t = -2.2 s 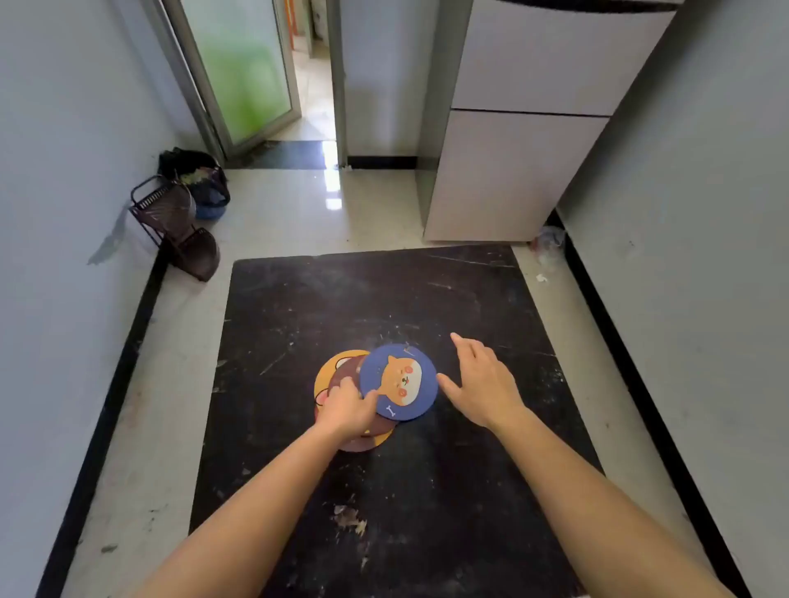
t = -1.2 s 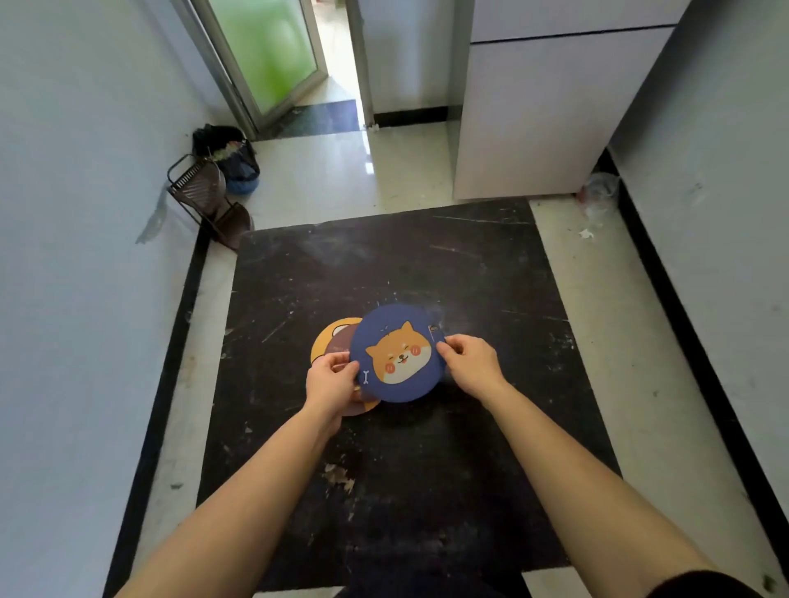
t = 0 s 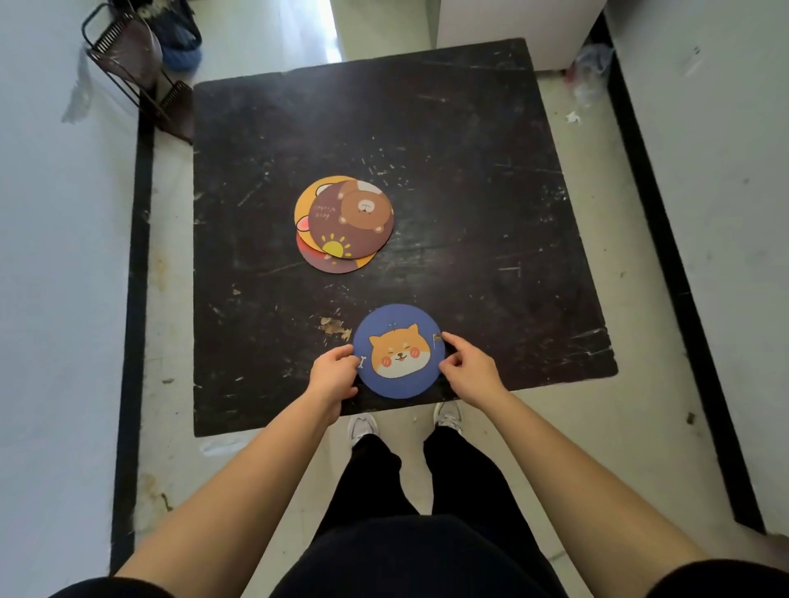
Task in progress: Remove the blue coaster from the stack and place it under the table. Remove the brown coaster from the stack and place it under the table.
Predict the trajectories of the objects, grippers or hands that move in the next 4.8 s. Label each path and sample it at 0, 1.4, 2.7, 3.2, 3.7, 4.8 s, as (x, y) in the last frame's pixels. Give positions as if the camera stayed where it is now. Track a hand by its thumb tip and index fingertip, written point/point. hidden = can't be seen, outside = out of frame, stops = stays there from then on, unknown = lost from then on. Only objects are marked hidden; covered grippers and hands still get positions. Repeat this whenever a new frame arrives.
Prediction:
left hand: (353, 360)/(351, 347) (492, 87)/outside outside outside (442, 84)/(394, 123) (387, 231)/(383, 238)
right hand: (445, 360)/(445, 331) (745, 90)/outside outside outside outside (368, 188)/(345, 182)

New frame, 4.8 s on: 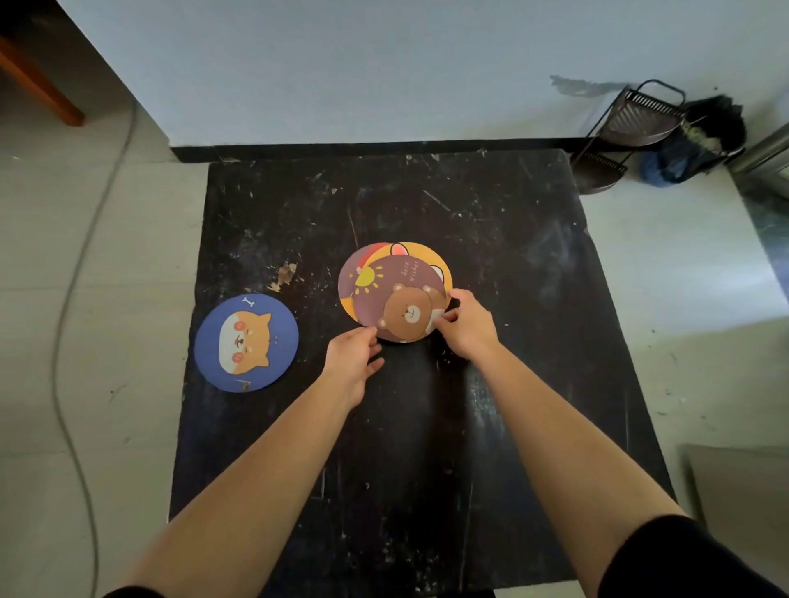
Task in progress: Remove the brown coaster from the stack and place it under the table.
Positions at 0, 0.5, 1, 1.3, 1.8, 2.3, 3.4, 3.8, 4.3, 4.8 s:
brown bear coaster with sun: (399, 298) (413, 312) (407, 424) (417, 480) (428, 515) (427, 516) (436, 514) stops
left hand: (375, 330)/(374, 328) (368, 316)/(371, 307) (354, 415)/(358, 408) (361, 479)/(345, 450) (390, 545)/(362, 503) (385, 555)/(362, 512) outside outside outside outside
right hand: (436, 315)/(448, 292) (456, 326)/(494, 285) (451, 406)/(429, 393) (469, 468)/(449, 448) (490, 524)/(494, 482) (490, 549)/(479, 494) unknown

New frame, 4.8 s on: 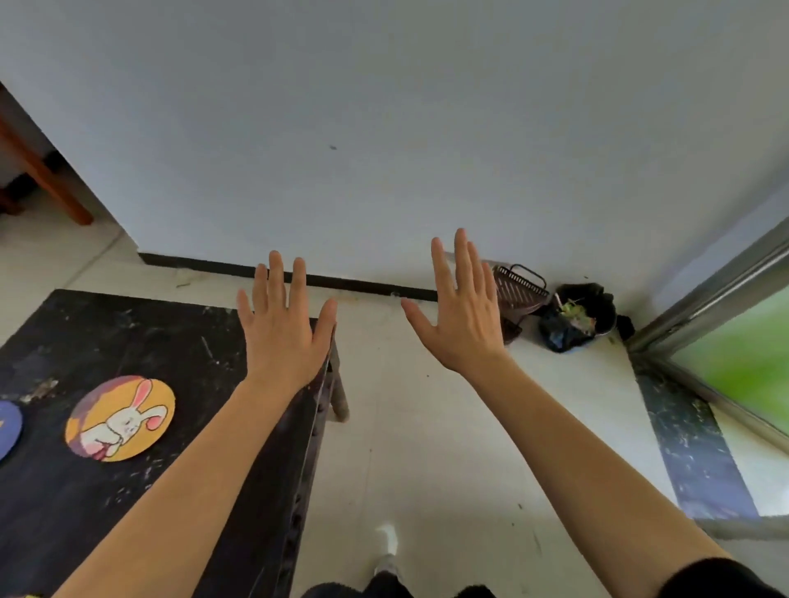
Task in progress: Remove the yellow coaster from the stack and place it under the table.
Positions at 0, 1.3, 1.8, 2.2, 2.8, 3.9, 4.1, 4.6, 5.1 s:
yellow rabbit coaster: (127, 419) (125, 410) (121, 412) (149, 396) (240, 473) stops
left hand: (331, 300)/(297, 261) (127, 429)/(99, 441) (125, 444)/(96, 449) (106, 421)/(109, 412) (232, 513)/(231, 511) (107, 474)/(57, 505) outside (93, 250)/(31, 246) (207, 172)/(167, 176)
right hand: (409, 297)/(441, 239) (173, 379)/(163, 364) (147, 386)/(143, 384) (146, 356)/(147, 357) (246, 430)/(234, 435) (173, 370)/(164, 350) (63, 277)/(44, 238) (141, 201)/(131, 160) (236, 143)/(220, 116)

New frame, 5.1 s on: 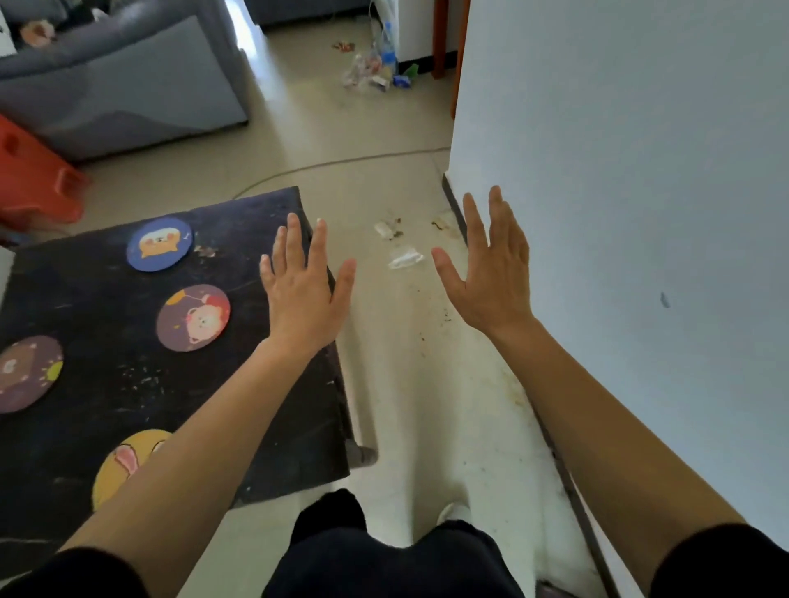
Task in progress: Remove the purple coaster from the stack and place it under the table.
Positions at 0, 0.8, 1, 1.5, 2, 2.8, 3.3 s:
purple bear coaster with balloon: (194, 317) (194, 317) (194, 317) (194, 317) (207, 311) (276, 316) (279, 315)
left hand: (349, 260)/(318, 224) (249, 216)/(216, 213) (207, 228)/(174, 236) (182, 323)/(184, 352) (203, 326)/(207, 329) (287, 334)/(286, 330) (297, 329)/(283, 332)
right hand: (439, 246)/(473, 195) (293, 176)/(288, 136) (233, 182)/(221, 147) (184, 266)/(170, 258) (195, 283)/(200, 289) (280, 280)/(277, 285) (297, 277)/(271, 287)

